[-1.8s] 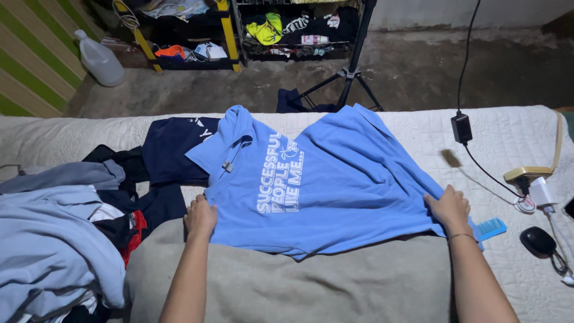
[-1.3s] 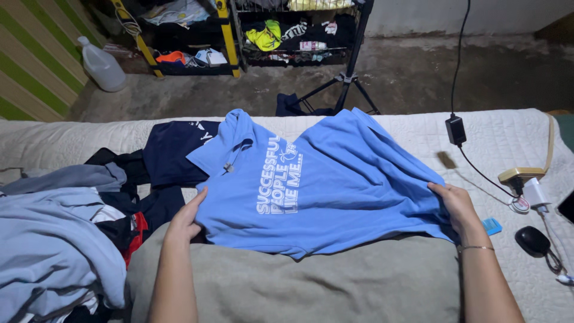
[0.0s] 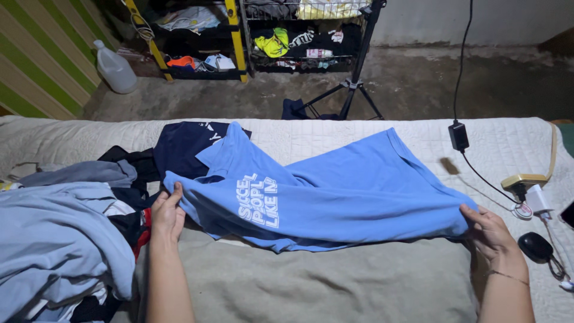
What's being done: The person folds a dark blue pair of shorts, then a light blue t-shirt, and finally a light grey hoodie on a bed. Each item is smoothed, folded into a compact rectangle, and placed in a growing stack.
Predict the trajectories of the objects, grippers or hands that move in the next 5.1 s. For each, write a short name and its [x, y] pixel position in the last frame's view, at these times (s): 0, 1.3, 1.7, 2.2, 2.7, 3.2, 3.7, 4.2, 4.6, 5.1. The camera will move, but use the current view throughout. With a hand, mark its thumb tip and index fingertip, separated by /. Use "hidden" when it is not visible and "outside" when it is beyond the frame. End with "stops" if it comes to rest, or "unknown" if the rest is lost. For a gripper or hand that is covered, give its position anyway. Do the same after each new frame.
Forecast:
light blue t-shirt with white lettering: [318, 199] [319, 195] [305, 194] [307, 187] [307, 185] [305, 186] [303, 187] [302, 187] [300, 187] [305, 187]
left hand: [177, 184]/[181, 180] [148, 183]/[145, 178] [91, 187]/[94, 184] [144, 119]/[141, 116] [181, 118]/[177, 112] [207, 162]/[189, 147] [243, 215]/[231, 198] [247, 218]/[236, 201] [243, 218]/[235, 200] [227, 210]/[219, 199]
right hand: [464, 208]/[455, 206] [492, 195]/[494, 185] [515, 194]/[520, 196] [476, 158]/[484, 164] [437, 154]/[439, 157] [403, 179]/[412, 161] [413, 191]/[427, 193] [428, 198]/[433, 198] [409, 187]/[417, 174] [342, 197]/[338, 187]

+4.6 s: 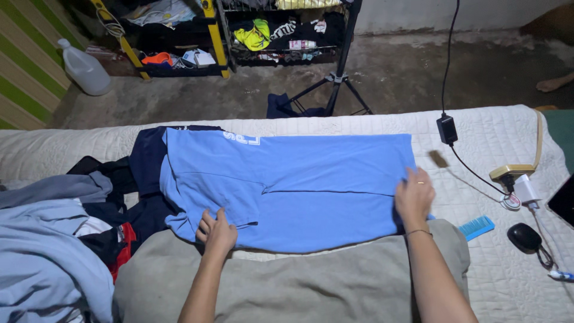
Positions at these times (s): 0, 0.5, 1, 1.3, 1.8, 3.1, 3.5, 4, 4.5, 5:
left hand: [232, 227]/[222, 209] [215, 220]/[205, 209] [205, 214]/[193, 221] [191, 203]/[188, 208] [199, 142]/[194, 146] [185, 219]/[173, 222] [190, 220]/[176, 224] [183, 210]/[176, 211] [182, 210]/[177, 212] [173, 215]/[173, 215]
right hand: [401, 184]/[409, 170] [333, 200]/[328, 190] [256, 226]/[247, 202] [253, 215]/[247, 202] [265, 164]/[264, 169] [326, 208]/[336, 184] [379, 206]/[417, 198] [405, 199]/[413, 202] [410, 212]/[412, 211] [432, 213]/[434, 217]

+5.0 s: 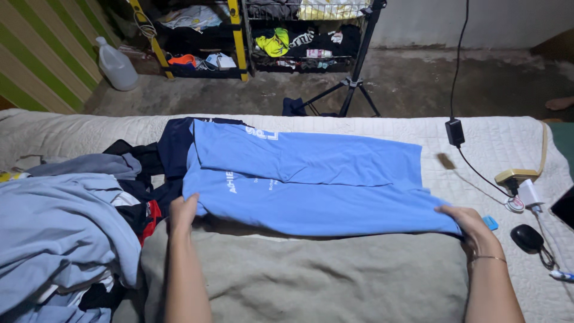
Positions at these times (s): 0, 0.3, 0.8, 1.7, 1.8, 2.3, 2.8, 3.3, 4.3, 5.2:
light blue t-shirt with white lettering: [307, 184] [308, 186] [311, 178] [309, 163] [308, 163] [309, 179] [313, 177] [312, 178] [309, 175] [314, 179]
left hand: [198, 194]/[196, 195] [210, 199]/[205, 207] [200, 191]/[207, 198] [202, 166]/[196, 170] [192, 164]/[190, 168] [179, 183]/[175, 185] [199, 182]/[197, 179] [218, 178]/[212, 184] [216, 159]/[208, 151] [220, 181]/[203, 177]
right hand: [438, 210]/[440, 215] [433, 203]/[430, 209] [445, 188]/[437, 192] [430, 179]/[435, 172] [431, 178]/[433, 174] [439, 194]/[436, 192] [402, 187]/[399, 179] [281, 177]/[279, 189] [278, 183]/[277, 175] [275, 189]/[286, 176]

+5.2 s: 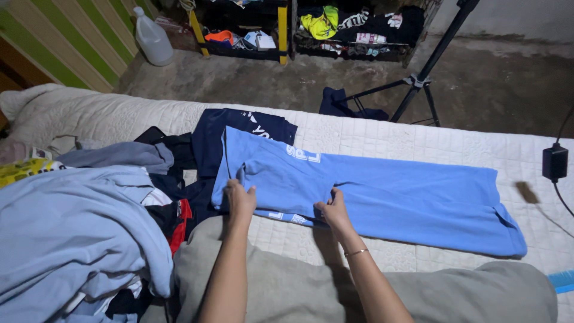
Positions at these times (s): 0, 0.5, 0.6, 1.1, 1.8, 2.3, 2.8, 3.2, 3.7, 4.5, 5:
light blue t-shirt with white lettering: [361, 197] [360, 199] [360, 198] [360, 196] [358, 196] [346, 192] [350, 195] [346, 192] [349, 195] stops
left hand: [254, 187]/[236, 181] [251, 182]/[234, 182] [250, 181]/[240, 189] [254, 176]/[246, 160] [249, 179]/[243, 168] [370, 218]/[378, 208] [471, 232]/[479, 221] [492, 212]/[486, 200] [493, 209]/[487, 207] [494, 202]/[486, 201] [487, 204]/[472, 201]
right hand: [315, 204]/[327, 190] [321, 205]/[322, 192] [320, 208]/[323, 193] [292, 207]/[295, 182] [338, 202]/[348, 185] [503, 219]/[509, 207] [509, 212]/[511, 209] [510, 207]/[509, 207] [510, 208]/[507, 208] [525, 205]/[535, 195] [518, 208]/[534, 192]

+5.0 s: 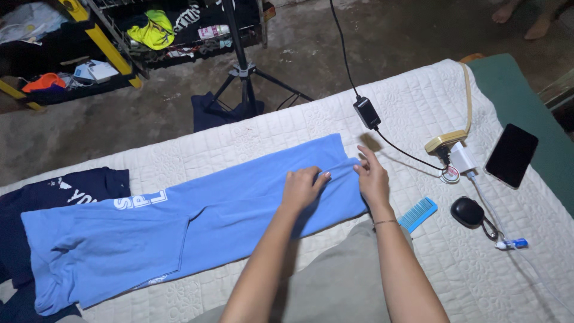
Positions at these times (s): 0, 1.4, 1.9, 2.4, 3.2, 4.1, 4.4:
light blue t-shirt with white lettering: [202, 223] [202, 226] [208, 223] [212, 221] [247, 220] [187, 246] [180, 249]
left hand: [327, 176]/[319, 177] [260, 218]/[247, 195] [270, 255]/[272, 228] [272, 247]/[275, 225] [297, 249]/[288, 219] [130, 245]/[129, 240] [111, 240]/[106, 237]
right hand: [354, 168]/[360, 148] [291, 205]/[287, 181] [312, 206]/[312, 194] [328, 214]/[315, 199] [347, 157]/[340, 143] [178, 246]/[180, 229] [232, 219]/[250, 201]

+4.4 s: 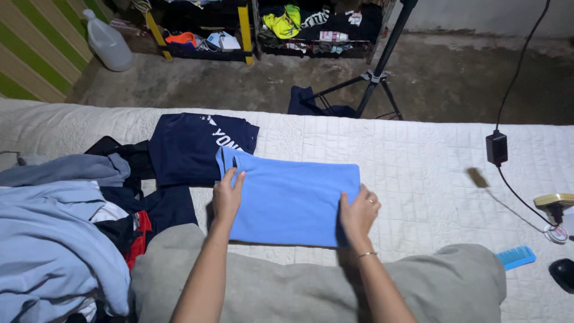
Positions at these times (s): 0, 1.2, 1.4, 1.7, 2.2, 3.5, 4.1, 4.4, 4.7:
light blue t-shirt with white lettering: [291, 202] [333, 205] [336, 206] [338, 208] [333, 206] [323, 202] [327, 203] [283, 195] [275, 205]
left hand: [243, 173]/[236, 170] [274, 203]/[263, 200] [280, 214]/[268, 203] [278, 217]/[270, 196] [276, 213]/[273, 199] [303, 202]/[299, 181] [346, 207]/[345, 193] [290, 194]/[299, 185] [271, 200]/[284, 191]
right hand: [342, 193]/[361, 184] [354, 199]/[360, 190] [297, 189]/[303, 185] [270, 189]/[288, 179] [288, 167]/[288, 170] [369, 197]/[375, 179] [384, 192]/[377, 193] [280, 203]/[289, 193] [335, 193]/[335, 189]

